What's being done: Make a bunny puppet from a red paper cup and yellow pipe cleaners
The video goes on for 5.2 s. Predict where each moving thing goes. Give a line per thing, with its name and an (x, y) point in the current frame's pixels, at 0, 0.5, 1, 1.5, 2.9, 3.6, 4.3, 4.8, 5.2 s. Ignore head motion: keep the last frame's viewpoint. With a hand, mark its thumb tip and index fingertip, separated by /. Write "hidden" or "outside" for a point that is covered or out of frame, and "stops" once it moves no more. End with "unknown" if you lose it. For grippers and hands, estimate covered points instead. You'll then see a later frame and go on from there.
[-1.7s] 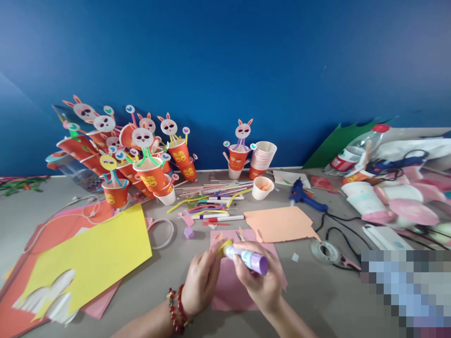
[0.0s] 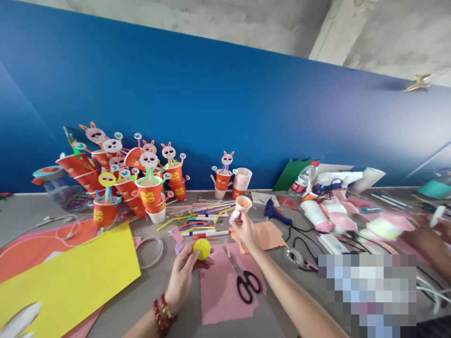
yellow paper bunny face: (202, 249) (222, 306) (220, 299) (222, 299) (222, 294) (220, 290) (210, 254) (207, 249) (212, 251)
purple glue stick cap: (179, 249) (179, 249) (232, 201) (238, 206) stops
small peach paper bunny ear: hidden hidden (207, 250) (207, 250) (207, 250) (214, 246) (221, 242) (218, 246) (219, 247)
left hand: (202, 247)/(204, 245) (220, 297)/(226, 303) (219, 294)/(225, 302) (221, 292)/(226, 296) (222, 288)/(227, 296) (220, 285)/(226, 293) (208, 251)/(216, 252) (201, 256)/(211, 240) (202, 259)/(215, 242)

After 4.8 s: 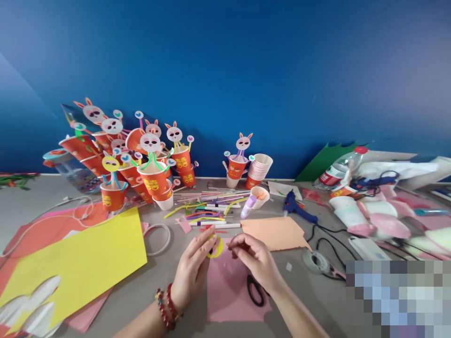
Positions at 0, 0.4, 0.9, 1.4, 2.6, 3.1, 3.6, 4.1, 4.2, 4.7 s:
yellow paper bunny face: (216, 248) (220, 250) (222, 260) (226, 266) (229, 279) (229, 277) (228, 275) (229, 274) (228, 274) (229, 269)
small peach paper bunny ear: (228, 247) (230, 247) (231, 247) (233, 247) (233, 260) (232, 258) (231, 257) (231, 257) (231, 258) (229, 280)
left hand: (208, 254)/(220, 238) (209, 257)/(225, 241) (218, 252)/(217, 256) (224, 259)/(217, 261) (229, 269)/(224, 270) (227, 267)/(223, 268) (228, 264)/(222, 266) (228, 265)/(222, 267) (229, 266)/(224, 267) (218, 274)/(227, 275)
right hand: (233, 246)/(231, 249) (228, 254)/(231, 261) (236, 261)/(237, 265) (235, 247)/(233, 249) (237, 263)/(229, 260) (234, 261)/(229, 256) (234, 264)/(230, 256) (233, 264)/(228, 253) (233, 265)/(228, 253) (242, 255)/(233, 244)

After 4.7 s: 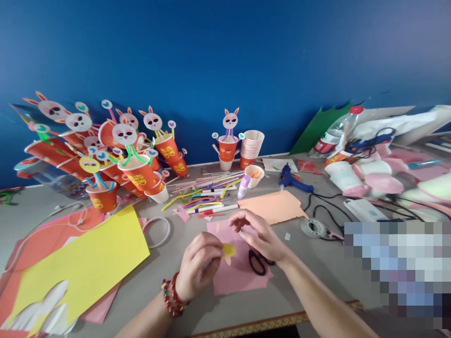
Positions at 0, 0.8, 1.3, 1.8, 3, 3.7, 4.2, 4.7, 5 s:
yellow paper bunny face: (228, 250) (212, 234) (214, 233) (216, 237) stops
small peach paper bunny ear: (228, 260) hidden hidden (210, 224) (216, 227) stops
small peach paper bunny ear: (218, 226) hidden hidden (226, 224) (224, 225) (224, 223) (222, 226) (227, 224) (224, 226)
left hand: (219, 255)/(227, 256) (204, 239)/(206, 231) (212, 233)/(212, 230) (215, 234)/(214, 233) (218, 236)/(217, 231) (216, 237)/(215, 226) stops
right hand: (240, 234)/(230, 225) (228, 231)/(219, 232) (227, 229)/(222, 230) (229, 221)/(227, 223) (226, 223)/(227, 225) (224, 223)/(223, 219) (224, 224)/(224, 228) (227, 222)/(231, 225) (224, 224)/(229, 229)

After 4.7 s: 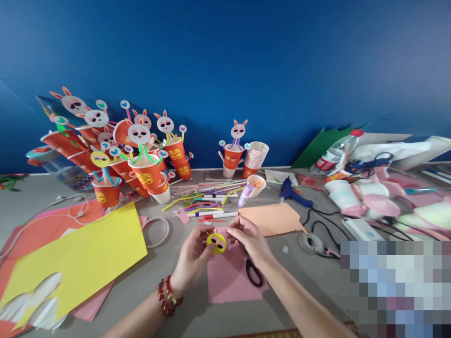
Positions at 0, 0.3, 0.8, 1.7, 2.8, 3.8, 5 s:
right hand: (227, 228)/(231, 231) (224, 230)/(229, 236) (223, 229)/(230, 239) (222, 230)/(229, 239) (222, 230)/(224, 238) (219, 235)/(223, 239) (220, 236)/(224, 240)

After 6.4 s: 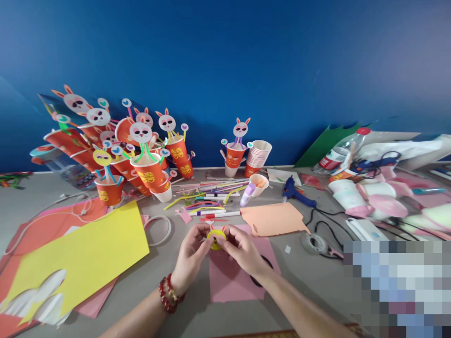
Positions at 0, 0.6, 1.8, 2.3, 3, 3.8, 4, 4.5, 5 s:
yellow paper bunny face: (216, 239) (215, 242) (217, 240) (217, 240) (216, 242) (217, 243) (218, 245) stops
left hand: (212, 235)/(211, 229) (212, 234)/(210, 237) (211, 235)/(212, 235) (212, 234)/(212, 236) (211, 233)/(210, 236) (213, 235)/(212, 238) (216, 238)/(215, 241) (218, 241)/(219, 246) (214, 240)/(215, 229)

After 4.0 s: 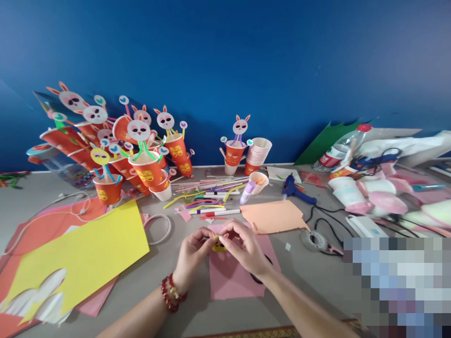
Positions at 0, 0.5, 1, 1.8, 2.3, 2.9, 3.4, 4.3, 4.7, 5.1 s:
yellow paper bunny face: (218, 243) (220, 246) (222, 243) (216, 231) (218, 232) (233, 216) (231, 218) (231, 220) (220, 230) (206, 238)
small peach paper bunny ear: hidden hidden hidden (212, 218) (213, 220) (232, 202) (229, 206) (228, 208) (216, 218) (214, 223)
small peach paper bunny ear: hidden hidden hidden (223, 220) (225, 221) (241, 207) (240, 210) (239, 211) (228, 221) (203, 224)
left hand: (216, 237)/(215, 239) (218, 239)/(219, 244) (214, 238)/(215, 227) (210, 232)/(206, 218) (208, 232)/(206, 219) (205, 226)/(203, 229) (199, 222)/(197, 240) (206, 225)/(200, 212) (213, 231)/(214, 232) (215, 240)/(212, 248)
right hand: (222, 235)/(222, 239) (223, 238)/(225, 244) (226, 234)/(228, 240) (223, 232)/(227, 236) (224, 233)/(229, 239) (239, 217)/(243, 225) (237, 219)/(242, 228) (237, 220)/(242, 229) (228, 231)/(234, 239) (223, 237)/(221, 239)

